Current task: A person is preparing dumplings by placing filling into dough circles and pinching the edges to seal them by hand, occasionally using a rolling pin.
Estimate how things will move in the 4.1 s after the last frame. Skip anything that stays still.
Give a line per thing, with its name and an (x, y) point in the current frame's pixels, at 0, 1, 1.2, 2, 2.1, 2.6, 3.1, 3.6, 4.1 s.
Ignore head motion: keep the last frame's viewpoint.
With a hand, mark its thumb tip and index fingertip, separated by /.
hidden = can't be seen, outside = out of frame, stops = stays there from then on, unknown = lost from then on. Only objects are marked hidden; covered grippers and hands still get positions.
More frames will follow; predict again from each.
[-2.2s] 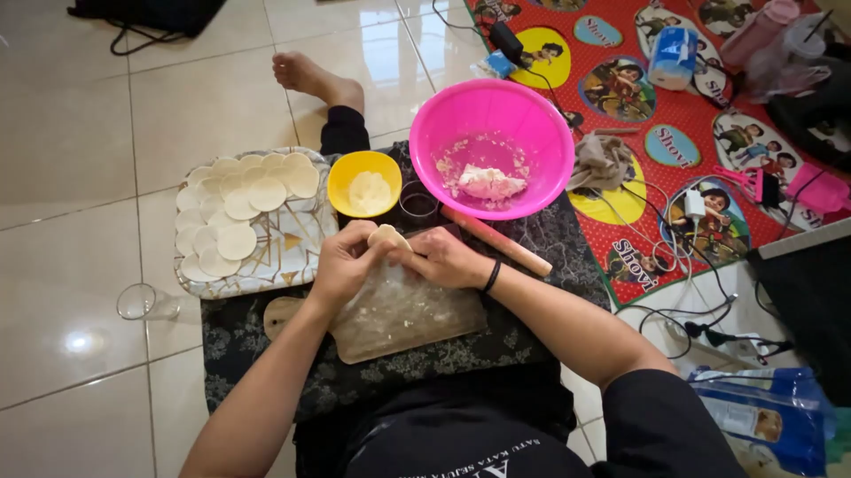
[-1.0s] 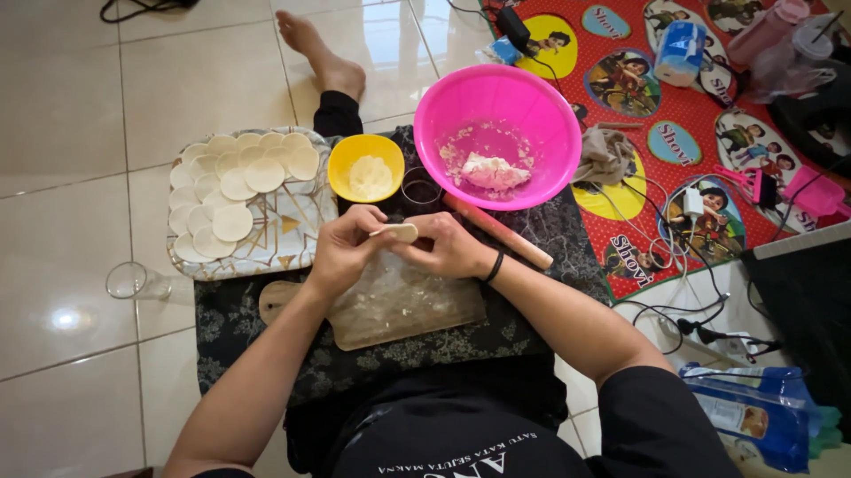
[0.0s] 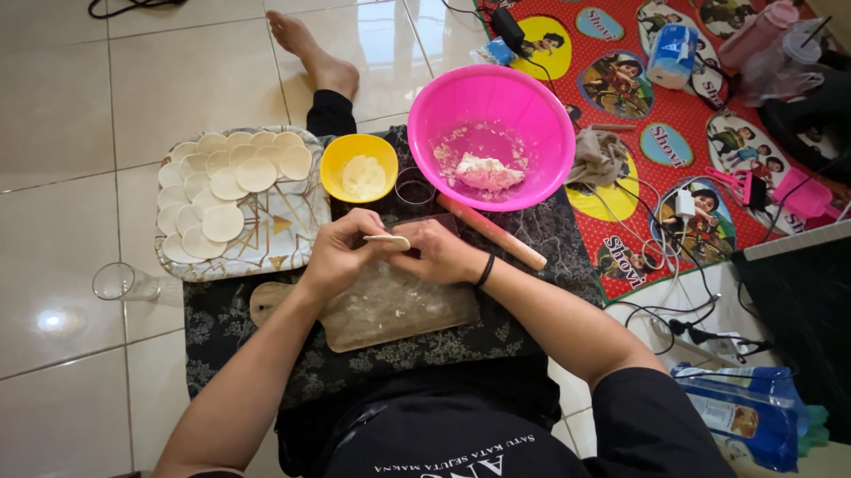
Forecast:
left hand: (398, 248)/(391, 243) (392, 226)/(388, 230) (392, 227)/(392, 231) (395, 233)/(388, 237) (395, 233)/(388, 237) (399, 240)/(392, 239) (395, 235)/(389, 240) (386, 224)/(387, 229) (389, 225)/(389, 227)
right hand: (383, 259)/(388, 264) (386, 250)/(405, 262) (385, 250)/(406, 262) (382, 256)/(407, 265) (381, 257)/(408, 264) (381, 256)/(409, 267) (384, 255)/(404, 265) (392, 244)/(404, 259) (392, 246)/(405, 263)

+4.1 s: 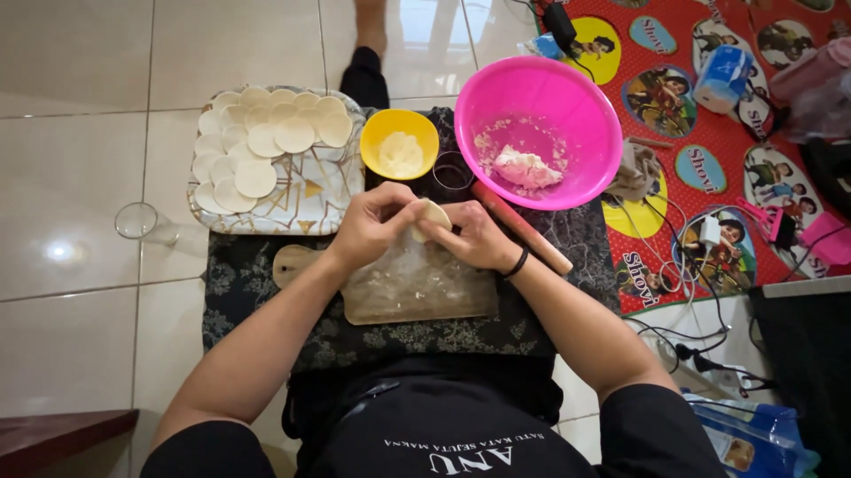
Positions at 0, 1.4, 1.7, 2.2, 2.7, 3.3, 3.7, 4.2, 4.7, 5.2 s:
right hand: (423, 229)/(433, 247) (429, 212)/(445, 242) (427, 217)/(447, 244) (425, 215)/(442, 246) (424, 215)/(441, 243) (429, 209)/(438, 239) (422, 221)/(438, 241) (420, 222)/(438, 241) (419, 220)/(436, 243) (423, 213)/(431, 235)

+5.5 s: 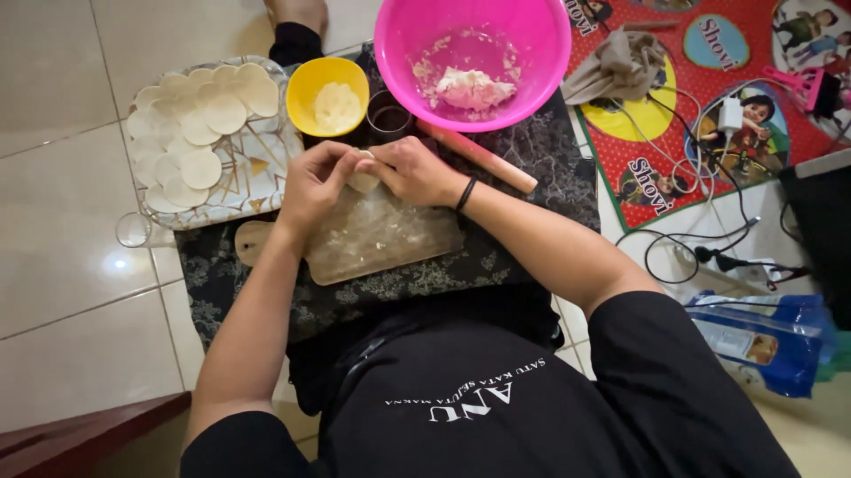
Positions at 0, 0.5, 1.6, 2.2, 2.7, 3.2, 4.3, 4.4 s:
round dough wrapper: (364, 174) (362, 172) (359, 157) (361, 166) stops
left hand: (361, 155)/(366, 158) (356, 157)/(360, 160) (362, 165)/(353, 147) (360, 152)/(355, 146) (361, 154)/(357, 148) (366, 153)/(361, 147) (365, 147)/(356, 134) (369, 151)/(361, 137)
right hand: (360, 165)/(385, 184) (360, 170)/(388, 183) (361, 170)/(389, 194) (361, 161)/(369, 169) (362, 160)/(361, 162) (359, 170)/(354, 165) (361, 168)/(365, 173) (360, 167)/(364, 173)

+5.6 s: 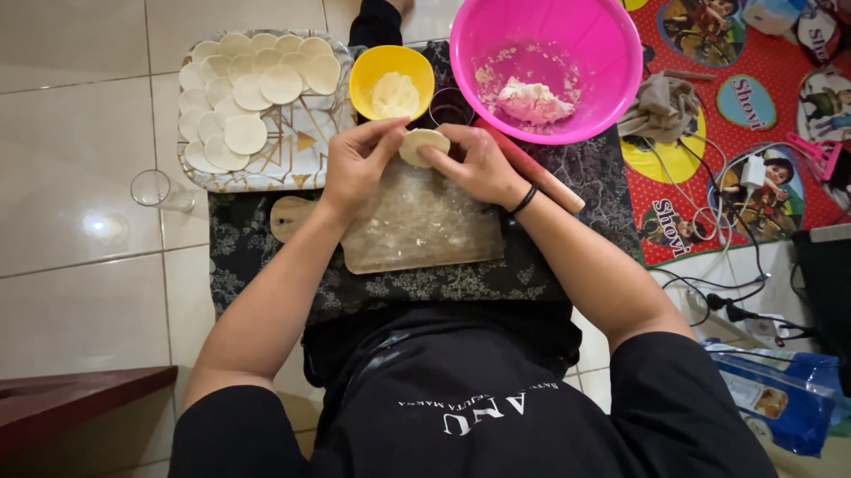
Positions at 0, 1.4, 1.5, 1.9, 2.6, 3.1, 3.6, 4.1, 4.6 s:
left hand: (408, 131)/(413, 120) (421, 144)/(417, 132) (411, 136)/(411, 114) (428, 160)/(414, 113) (428, 161)/(419, 151) (424, 153)/(417, 146) (422, 156)/(418, 153) (425, 165)/(418, 161) (421, 159)/(411, 154)
right hand: (421, 155)/(423, 156) (415, 162)/(425, 164) (417, 156)/(429, 161) (417, 156)/(426, 169) (418, 154)/(429, 171) (420, 162)/(440, 179) (419, 172)/(440, 183) (415, 178)/(436, 194) (410, 176)/(427, 188)

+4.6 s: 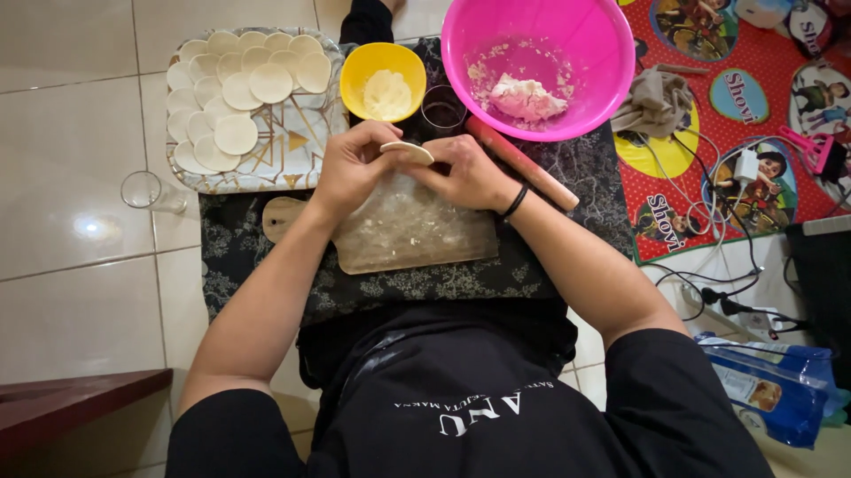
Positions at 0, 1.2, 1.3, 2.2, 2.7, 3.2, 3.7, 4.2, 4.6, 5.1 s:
left hand: (416, 156)/(405, 151) (410, 143)/(401, 125) (410, 138)/(404, 128) (409, 142)/(407, 142) (415, 150)/(412, 156) (417, 153)/(415, 154) (421, 157)/(413, 155) (422, 168)/(409, 153) (420, 165)/(410, 160) (418, 161)/(411, 151)
right hand: (404, 174)/(421, 186) (417, 147)/(424, 165) (418, 152)/(428, 169) (411, 161)/(435, 181) (406, 174)/(437, 189) (410, 170)/(434, 189) (400, 178)/(433, 185) (401, 181)/(436, 186) (402, 178)/(434, 190) (403, 172)/(430, 184)

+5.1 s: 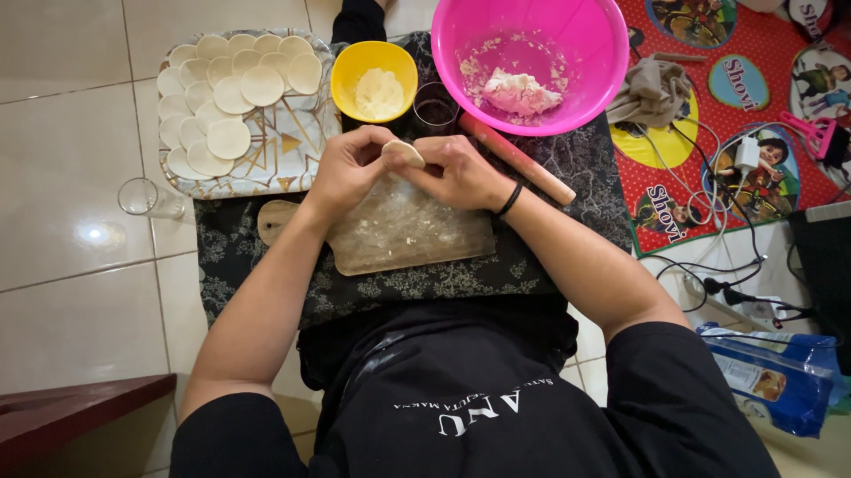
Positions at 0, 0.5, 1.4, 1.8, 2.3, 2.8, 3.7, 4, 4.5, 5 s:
round dough wrapper: (403, 154) (400, 141) (407, 150) (404, 156) (404, 161) (405, 167) (405, 169) (402, 172) (402, 174) (403, 156)
left hand: (412, 159)/(404, 149) (412, 154)/(403, 141) (405, 150)/(396, 148) (401, 146)/(396, 149) (405, 148)/(401, 152) (408, 149)/(408, 154) (406, 150)/(408, 154) (409, 150)/(410, 155) (406, 156)/(406, 157) (412, 160)/(405, 126)
right hand: (395, 171)/(423, 182) (399, 172)/(417, 185) (405, 166)/(425, 189) (405, 162)/(430, 189) (407, 161)/(429, 188) (404, 162)/(429, 187) (406, 157)/(432, 186) stops

